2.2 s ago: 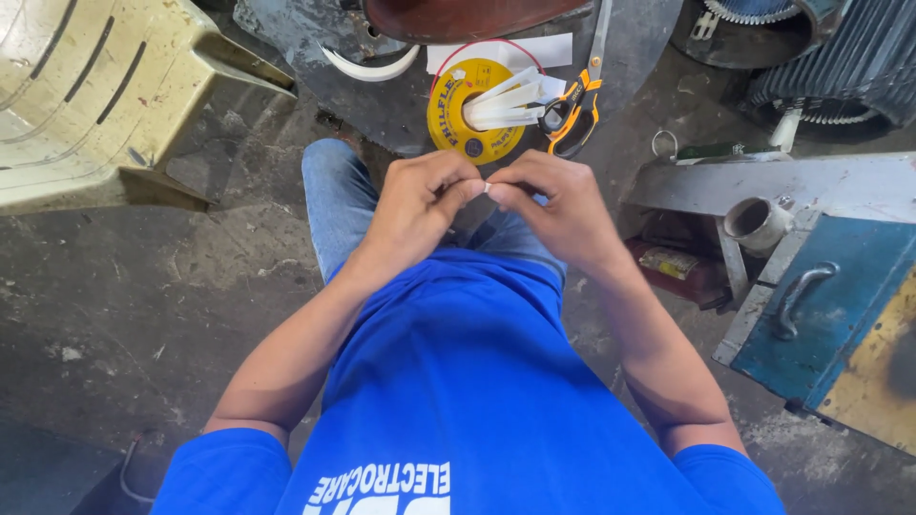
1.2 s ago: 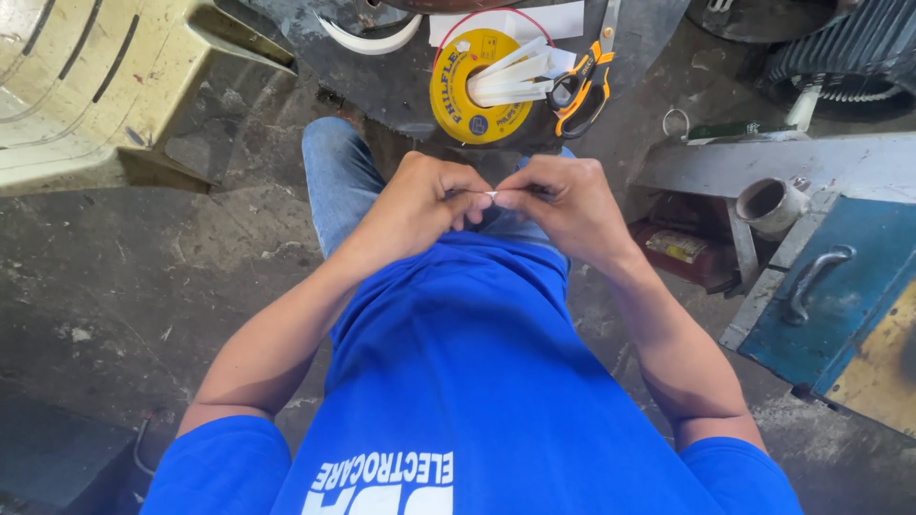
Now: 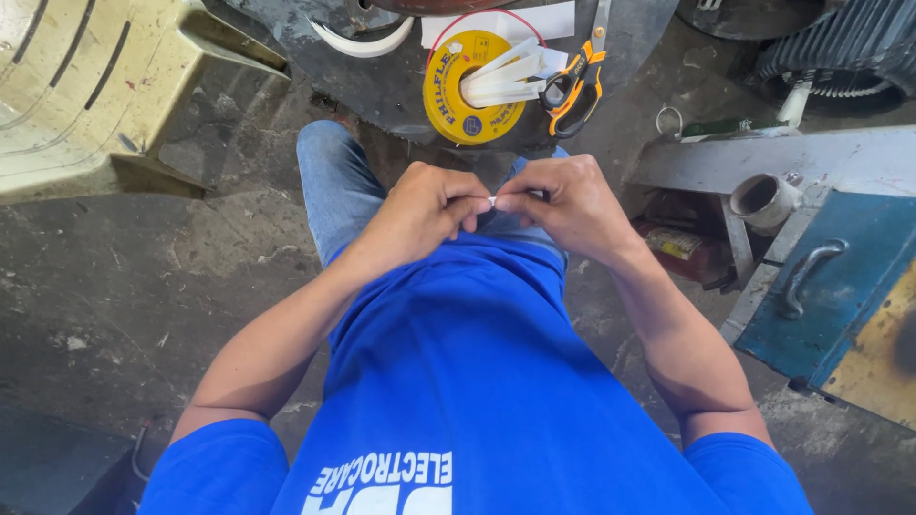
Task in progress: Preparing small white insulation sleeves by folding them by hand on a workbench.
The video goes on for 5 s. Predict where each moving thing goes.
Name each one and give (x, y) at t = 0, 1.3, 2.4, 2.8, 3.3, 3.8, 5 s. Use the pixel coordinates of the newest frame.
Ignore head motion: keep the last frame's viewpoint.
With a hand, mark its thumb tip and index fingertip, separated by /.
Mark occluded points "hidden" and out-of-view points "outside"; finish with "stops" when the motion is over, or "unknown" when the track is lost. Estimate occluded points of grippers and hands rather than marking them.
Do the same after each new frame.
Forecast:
folded white insulation paper strip: (491, 202) (503, 195) (527, 168) (496, 196) (498, 186) (497, 184) (507, 187)
left hand: (483, 203)/(492, 214) (491, 201)/(496, 215) (484, 178)/(491, 162) (490, 199)/(499, 184) (493, 188)/(505, 168) (490, 186)/(497, 186) (502, 196)/(504, 172)
right hand: (497, 203)/(496, 197) (518, 178)/(509, 170) (521, 177)/(515, 176) (505, 200)/(506, 184) (511, 192)/(508, 177) (505, 177)/(502, 181) (517, 192)/(516, 181)

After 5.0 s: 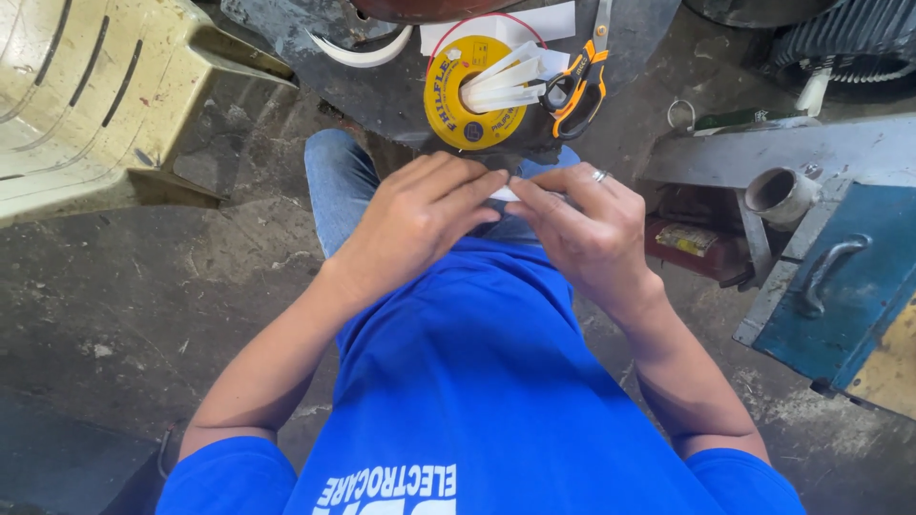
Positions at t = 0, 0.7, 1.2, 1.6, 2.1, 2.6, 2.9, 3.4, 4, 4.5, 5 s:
folded white insulation paper strip: (505, 195) (510, 192) (520, 195) (505, 188) (507, 194) (464, 195) (461, 192) (507, 153) (494, 67) (497, 67) hidden
flat white insulation paper strip: hidden hidden hidden hidden hidden hidden hidden hidden hidden (366, 59) (509, 163)
left hand: (501, 204)/(502, 179) (503, 197)/(500, 181) (515, 201)/(507, 201) (502, 190)/(494, 183) (506, 198)/(492, 197) (512, 199)/(505, 199) (516, 191)/(506, 195) (497, 191)/(483, 132) (396, 78)/(376, 48) (380, 64)/(366, 74) (508, 208)/(502, 193)
right hand: (516, 199)/(515, 188) (530, 195)/(528, 187) (527, 187)/(520, 189) (521, 191)/(520, 182) (514, 189)/(512, 188) (523, 192)/(526, 190) (520, 195)/(522, 183) (552, 153)/(551, 146) (544, 73)/(548, 41) (545, 114)/(574, 35) (505, 161)/(496, 161)

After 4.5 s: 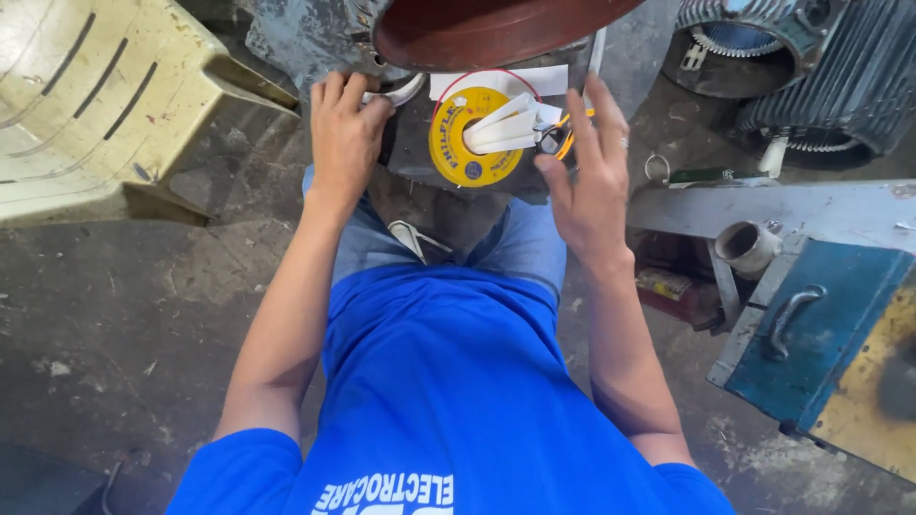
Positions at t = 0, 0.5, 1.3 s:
flat white insulation paper strip: (381, 97) (508, 196) (491, 199)
left hand: (393, 102)/(379, 110) (504, 238)/(500, 224) (480, 209)/(473, 176)
right hand: (543, 156)/(570, 91) (505, 194)/(496, 195) (501, 217)/(511, 188)

